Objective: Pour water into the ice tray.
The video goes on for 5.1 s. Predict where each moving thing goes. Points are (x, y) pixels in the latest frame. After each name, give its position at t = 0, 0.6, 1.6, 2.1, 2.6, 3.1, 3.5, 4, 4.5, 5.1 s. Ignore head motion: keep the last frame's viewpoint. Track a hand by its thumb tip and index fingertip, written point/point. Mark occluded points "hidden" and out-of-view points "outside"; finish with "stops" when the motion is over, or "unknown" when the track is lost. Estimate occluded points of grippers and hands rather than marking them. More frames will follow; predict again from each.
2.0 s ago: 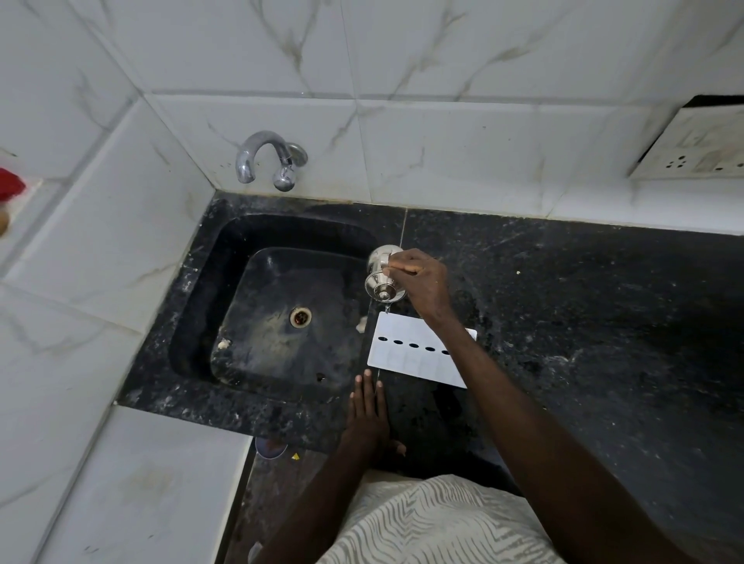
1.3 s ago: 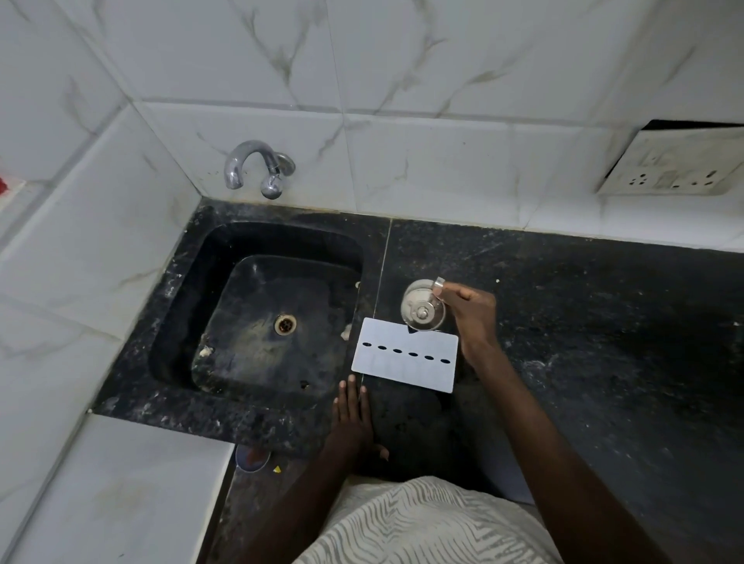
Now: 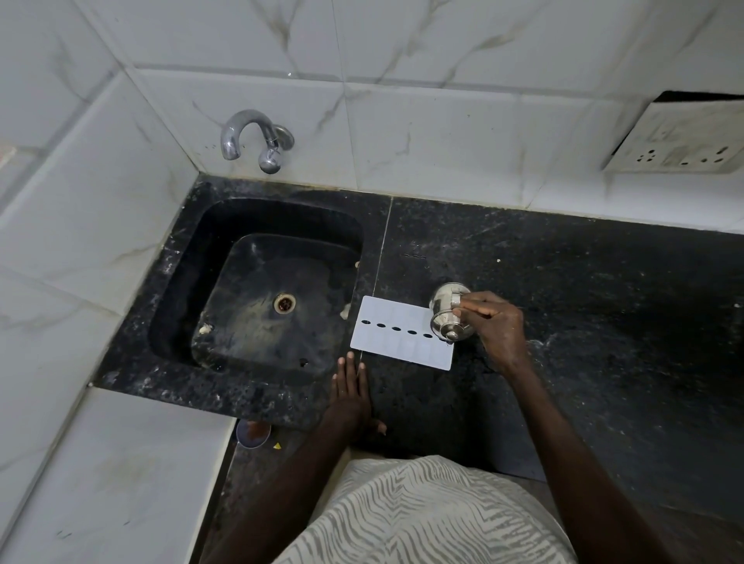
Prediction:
small steel pot with lid: (451, 313) (448, 311) (435, 307) (424, 299) (422, 298) (405, 297) (400, 294) (398, 295) (382, 292) (377, 289)
right hand: (456, 314)/(457, 301) (454, 304)/(458, 293) (442, 300)/(446, 290) (429, 298)/(432, 284) (428, 292)/(431, 282) (413, 292)/(415, 283) (406, 292)/(409, 283) (405, 289)/(408, 280) (388, 286)/(389, 279) (384, 281)/(385, 274)

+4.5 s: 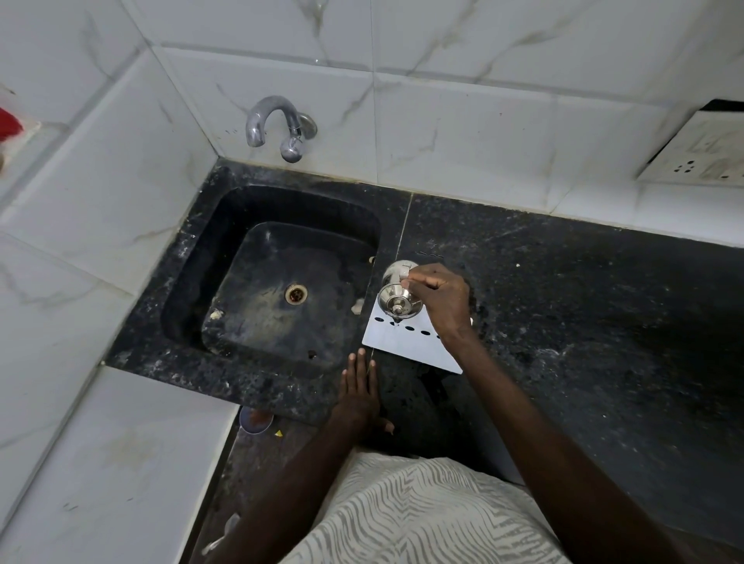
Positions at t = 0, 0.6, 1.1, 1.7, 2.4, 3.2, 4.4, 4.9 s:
small steel pot with lid: (400, 291) (395, 288) (378, 282) (384, 283) (419, 282) (450, 280) (444, 263) (444, 263)
right hand: (407, 285)/(408, 278) (403, 280)/(404, 273) (386, 276)/(387, 269) (394, 276)/(395, 269) (435, 270)/(441, 268) (465, 261)/(463, 260) (479, 265)/(475, 266) (472, 337)/(479, 330)

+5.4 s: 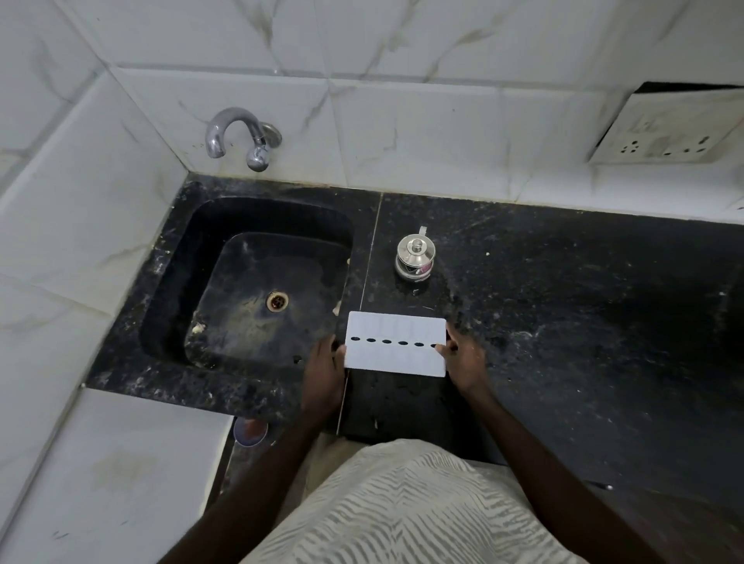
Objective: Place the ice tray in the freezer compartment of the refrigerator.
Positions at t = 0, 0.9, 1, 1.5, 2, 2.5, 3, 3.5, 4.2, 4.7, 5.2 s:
white ice tray: (395, 343) (393, 357) (394, 359) (397, 362) (394, 368) (383, 372) (323, 416) (237, 546) outside outside outside
left hand: (340, 349)/(337, 343) (346, 357)/(347, 349) (345, 361)/(345, 350) (346, 366)/(348, 354) (344, 376)/(348, 363) (332, 380)/(333, 370) (262, 434)/(265, 431) outside outside outside outside
right hand: (437, 348)/(448, 324) (439, 362)/(442, 336) (443, 362)/(443, 337) (446, 366)/(447, 346) (442, 374)/(443, 356) (437, 367)/(435, 358) (378, 380)/(375, 386) (274, 474)/(277, 478) outside outside outside

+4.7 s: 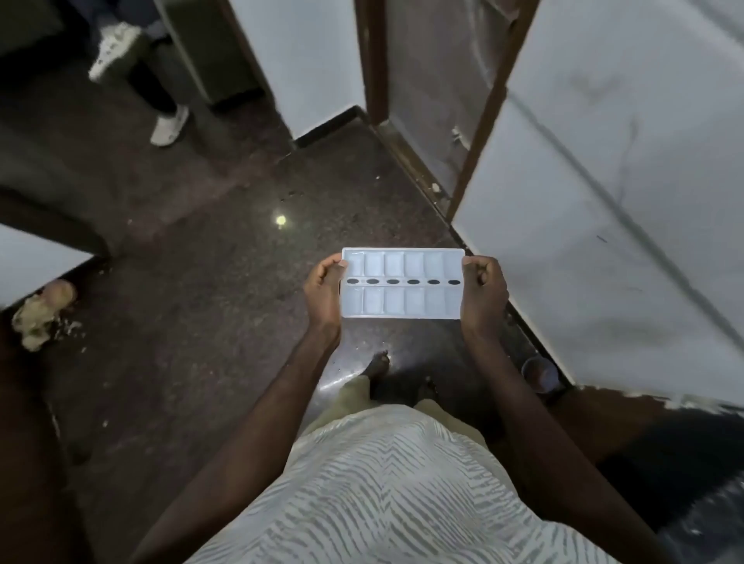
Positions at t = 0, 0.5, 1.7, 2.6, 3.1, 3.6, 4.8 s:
white ice tray: (402, 283) (372, 286) (117, 356) outside outside outside outside
left hand: (345, 268)/(346, 262) (310, 289)/(311, 286) (81, 423)/(77, 420) outside outside outside outside
right hand: (468, 261)/(465, 266) (422, 242)/(423, 245) (109, 289)/(116, 293) outside outside outside outside

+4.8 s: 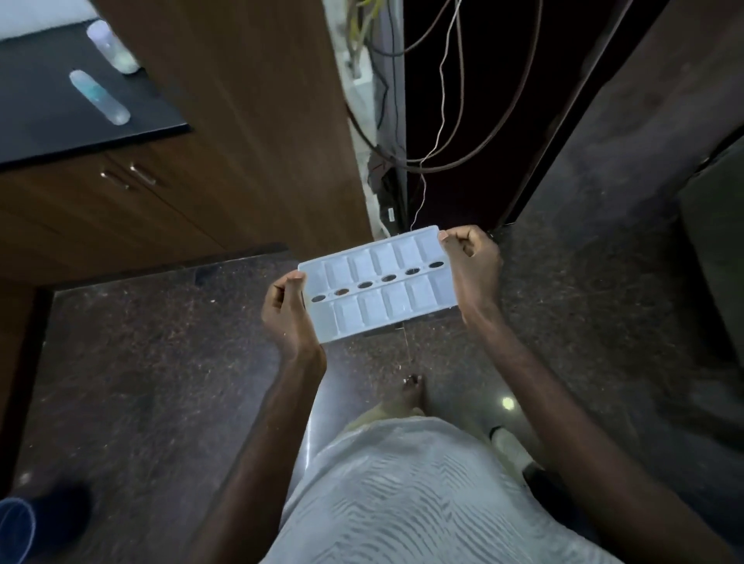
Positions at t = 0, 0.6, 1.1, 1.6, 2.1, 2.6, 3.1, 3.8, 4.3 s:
white ice tray: (378, 284) (506, 216) (671, 137) (740, 62) outside outside outside outside outside
left hand: (300, 280)/(302, 278) (433, 207)/(434, 208) (607, 127)/(611, 128) (681, 51)/(679, 52) outside outside outside outside outside
right hand: (446, 234)/(445, 241) (570, 170)/(565, 178) (728, 96)/(722, 101) outside outside outside outside outside outside

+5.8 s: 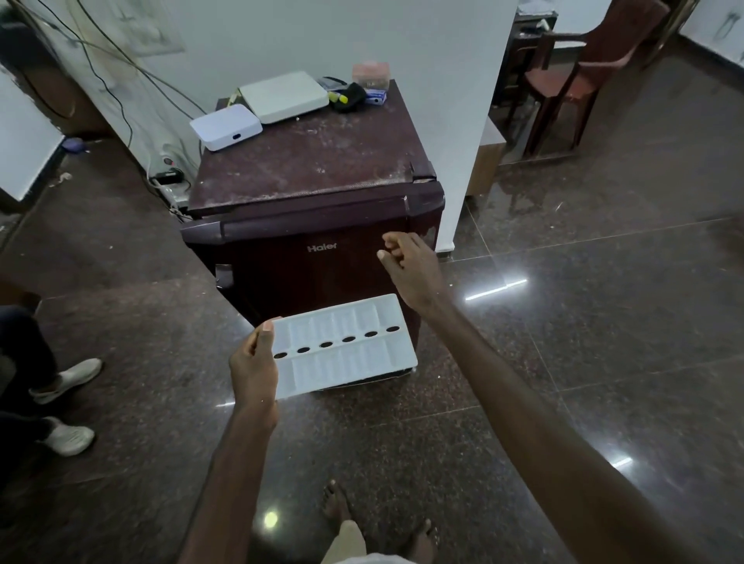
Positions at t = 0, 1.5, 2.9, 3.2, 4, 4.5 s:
white ice tray: (338, 345) (238, 313) (194, 298) (198, 300) (243, 307) (286, 308)
maroon refrigerator door: (325, 273) (329, 272) (336, 325) (343, 337) (407, 377) (464, 384)
left hand: (268, 325)/(282, 319) (172, 286)/(183, 289) (123, 251)/(137, 262) (124, 251)/(141, 263) (184, 259)/(188, 272) (228, 264)/(240, 278)
right hand: (384, 252)/(385, 238) (279, 233)/(293, 197) (291, 235)/(301, 244) (308, 236)/(317, 265) (374, 274)/(386, 256) (459, 286)/(447, 251)

